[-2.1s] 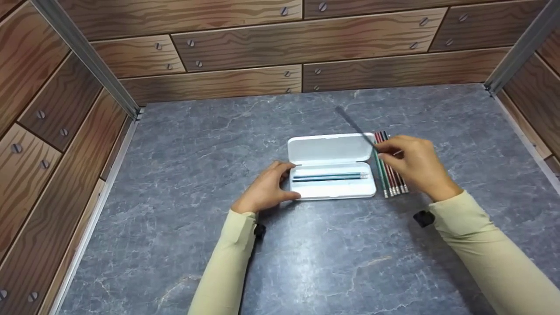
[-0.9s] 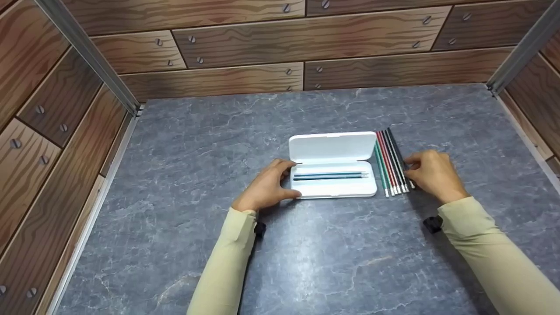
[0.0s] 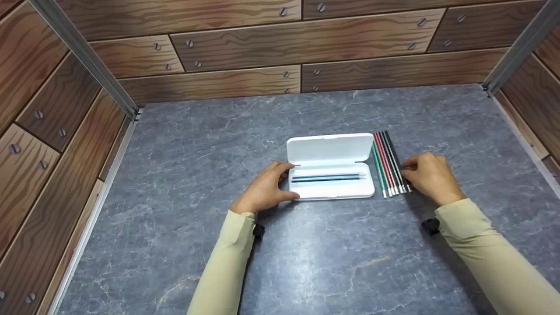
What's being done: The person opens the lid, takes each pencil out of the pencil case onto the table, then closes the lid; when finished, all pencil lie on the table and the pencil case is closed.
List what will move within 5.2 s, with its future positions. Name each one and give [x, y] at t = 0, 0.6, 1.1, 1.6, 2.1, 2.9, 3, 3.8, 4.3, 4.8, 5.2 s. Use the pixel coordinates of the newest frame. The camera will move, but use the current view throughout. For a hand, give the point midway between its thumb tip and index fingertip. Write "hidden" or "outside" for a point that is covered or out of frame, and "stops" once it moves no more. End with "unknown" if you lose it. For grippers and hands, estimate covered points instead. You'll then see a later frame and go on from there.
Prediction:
green pencil: [328, 176] [328, 176] [328, 176] [328, 176] [328, 173] [359, 135] [370, 132] [405, 156] [405, 160] [399, 157] [399, 157]
right hand: [406, 170] [361, 168] [349, 176] [350, 178] [352, 178] [379, 156] [387, 155] [411, 171] [411, 173] [410, 168] [374, 167]

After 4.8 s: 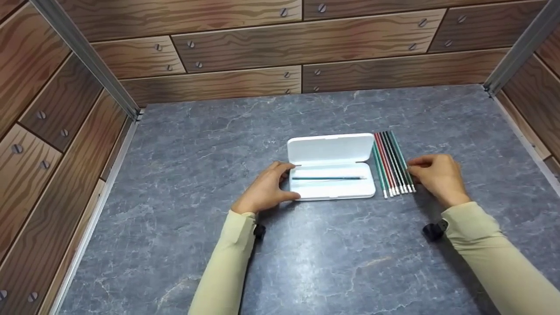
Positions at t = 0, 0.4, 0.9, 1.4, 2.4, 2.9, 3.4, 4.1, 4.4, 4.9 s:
green pencil: [329, 179] [329, 179] [328, 178] [328, 174] [342, 155] [395, 139] [405, 156] stops
right hand: [411, 168] [375, 168] [351, 177] [352, 177] [375, 169] [409, 159] [416, 170] [413, 172] [411, 167] [357, 173]

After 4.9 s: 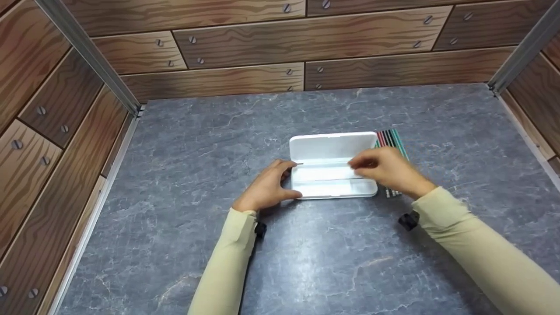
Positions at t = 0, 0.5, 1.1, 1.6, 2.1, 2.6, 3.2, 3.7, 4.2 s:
black pencil: hidden hidden [331, 178] [329, 173] [371, 132] [415, 154] [412, 161] [412, 155] [412, 155]
right hand: [359, 172] [352, 183] [351, 184] [350, 179] [388, 153] [420, 166] [419, 170] [414, 160] [378, 134]

